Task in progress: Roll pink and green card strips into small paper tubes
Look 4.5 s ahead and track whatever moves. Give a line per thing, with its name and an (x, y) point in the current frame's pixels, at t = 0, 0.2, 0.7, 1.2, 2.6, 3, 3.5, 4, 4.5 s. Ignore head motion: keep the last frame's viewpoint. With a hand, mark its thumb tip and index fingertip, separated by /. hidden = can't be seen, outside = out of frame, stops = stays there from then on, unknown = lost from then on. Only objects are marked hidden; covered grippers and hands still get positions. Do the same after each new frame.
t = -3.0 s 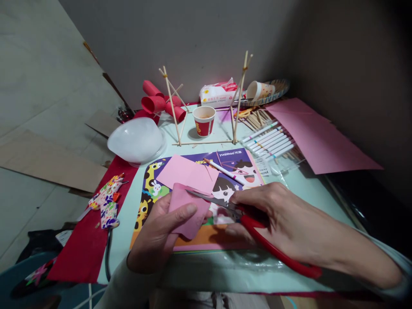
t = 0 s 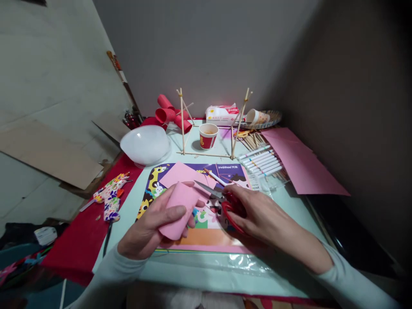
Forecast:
pink paper tube: (179, 210) (172, 205) (187, 235) (189, 238) (190, 216) (185, 210) (188, 210) (208, 188) (197, 193)
red-handled scissors: (223, 202) (219, 193) (228, 197) stops
left hand: (190, 205)/(194, 187) (191, 214)/(181, 181) (190, 263)/(196, 212) (192, 251)/(204, 219) (188, 233)/(180, 198) (182, 226)/(171, 199) (177, 203)/(185, 190) (191, 199)/(188, 190) (188, 195)/(185, 196)
right hand: (228, 209)/(224, 200) (224, 203)/(220, 198) outside/(179, 194) (162, 264)/(182, 187) (190, 228)/(195, 228) (194, 207)/(204, 226) (189, 217)/(180, 181) (218, 174)/(215, 164) (228, 172)/(217, 162)

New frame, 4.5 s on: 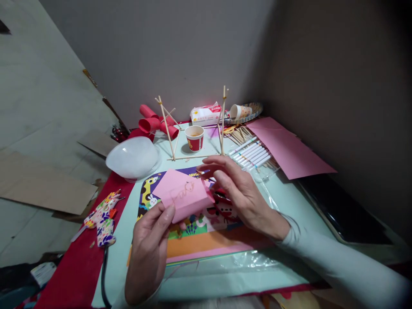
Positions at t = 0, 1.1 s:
pink paper tube: (188, 200) (181, 194)
right hand: (213, 173)/(202, 165) (196, 205)/(195, 208)

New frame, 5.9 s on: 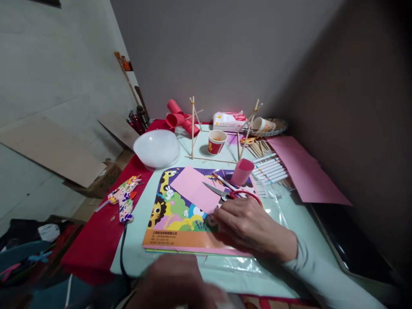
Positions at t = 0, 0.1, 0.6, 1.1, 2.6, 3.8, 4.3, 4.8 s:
red-handled scissors: (233, 196) (227, 197) (231, 200) (233, 210) hidden hidden hidden hidden
small pink card sheet: (196, 189) (196, 189) (196, 189) (196, 190) (206, 206) (211, 198) (214, 202) (211, 207)
right hand: (217, 219)/(223, 224) (227, 207)/(231, 211) (236, 206)/(237, 205) (235, 222)/(235, 218) (238, 214)/(213, 203) (227, 201)/(230, 181) (230, 203)/(230, 200) (229, 210)/(226, 205)

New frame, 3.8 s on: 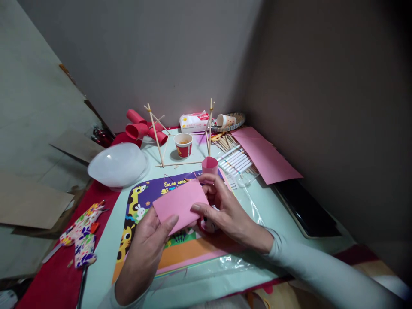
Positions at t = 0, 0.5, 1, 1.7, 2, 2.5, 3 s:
small pink card sheet: (182, 206) (183, 210) (182, 215) (183, 214) (184, 209) (178, 213) (154, 228)
left hand: (184, 212)/(175, 192) (187, 217)/(181, 205) (183, 214)/(182, 212) (188, 221)/(181, 217) (186, 214)/(181, 218) (186, 222)/(182, 241) (179, 235)/(171, 248)
right hand: (192, 206)/(195, 184) (192, 209)/(196, 204) (191, 217)/(193, 210) (191, 218)/(193, 208) (191, 214)/(195, 206) (194, 206)/(200, 200) (213, 184)/(210, 184)

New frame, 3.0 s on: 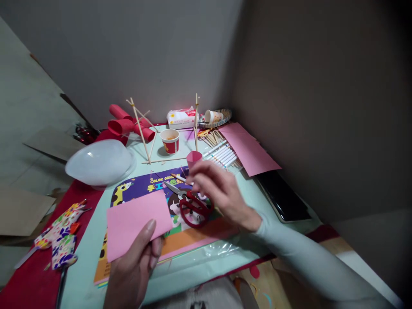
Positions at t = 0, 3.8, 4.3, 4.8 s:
pink paper tube: (194, 160) (183, 181) (168, 191) (170, 192)
small pink card sheet: (138, 223) (154, 210) hidden hidden
left hand: (162, 228)/(155, 241) (171, 207)/(171, 206) unknown
right hand: (193, 176)/(192, 177) (186, 173)/(184, 170) (180, 179)/(180, 191) (180, 180)/(183, 194)

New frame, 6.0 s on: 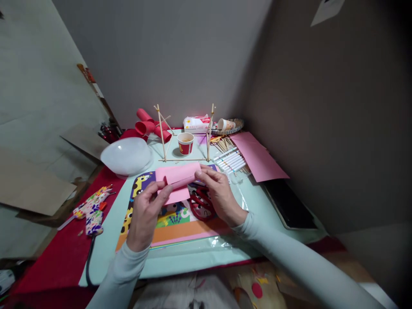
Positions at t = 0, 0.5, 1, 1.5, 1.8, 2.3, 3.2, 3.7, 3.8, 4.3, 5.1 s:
pink paper tube: (182, 177) (137, 198) (146, 203) (146, 200) (147, 201) (148, 203) (145, 202) (155, 200) (157, 200) (153, 208) (112, 215)
red-handled scissors: (200, 200) (198, 199) (198, 188) (235, 185) (239, 189) stops
small pink card sheet: (175, 185) (133, 208) (142, 212) (142, 210) (143, 210) (144, 211) (140, 210) (149, 204) (151, 204) (150, 210) (108, 221)
white pen: hidden (192, 178) (192, 178) (192, 178) (186, 175) (194, 161) (188, 163) stops
left hand: (171, 185)/(170, 186) (132, 205)/(128, 209) (140, 214)/(139, 212) (135, 209)/(135, 210) (139, 211)/(137, 209) (136, 212)/(137, 209) (139, 214)/(140, 216) (148, 210)/(153, 204) (150, 208)/(155, 203) (147, 212)/(147, 214) (111, 223)/(101, 222)
right hand: (195, 171)/(191, 178) (207, 197)/(203, 188) (206, 197)/(208, 181) (238, 187)/(240, 182) (197, 184)/(203, 181) (202, 167)/(202, 160) (161, 201)/(164, 207) (161, 205)/(170, 217) (164, 203)/(175, 217) (162, 211)/(168, 222) (171, 254)/(168, 229)

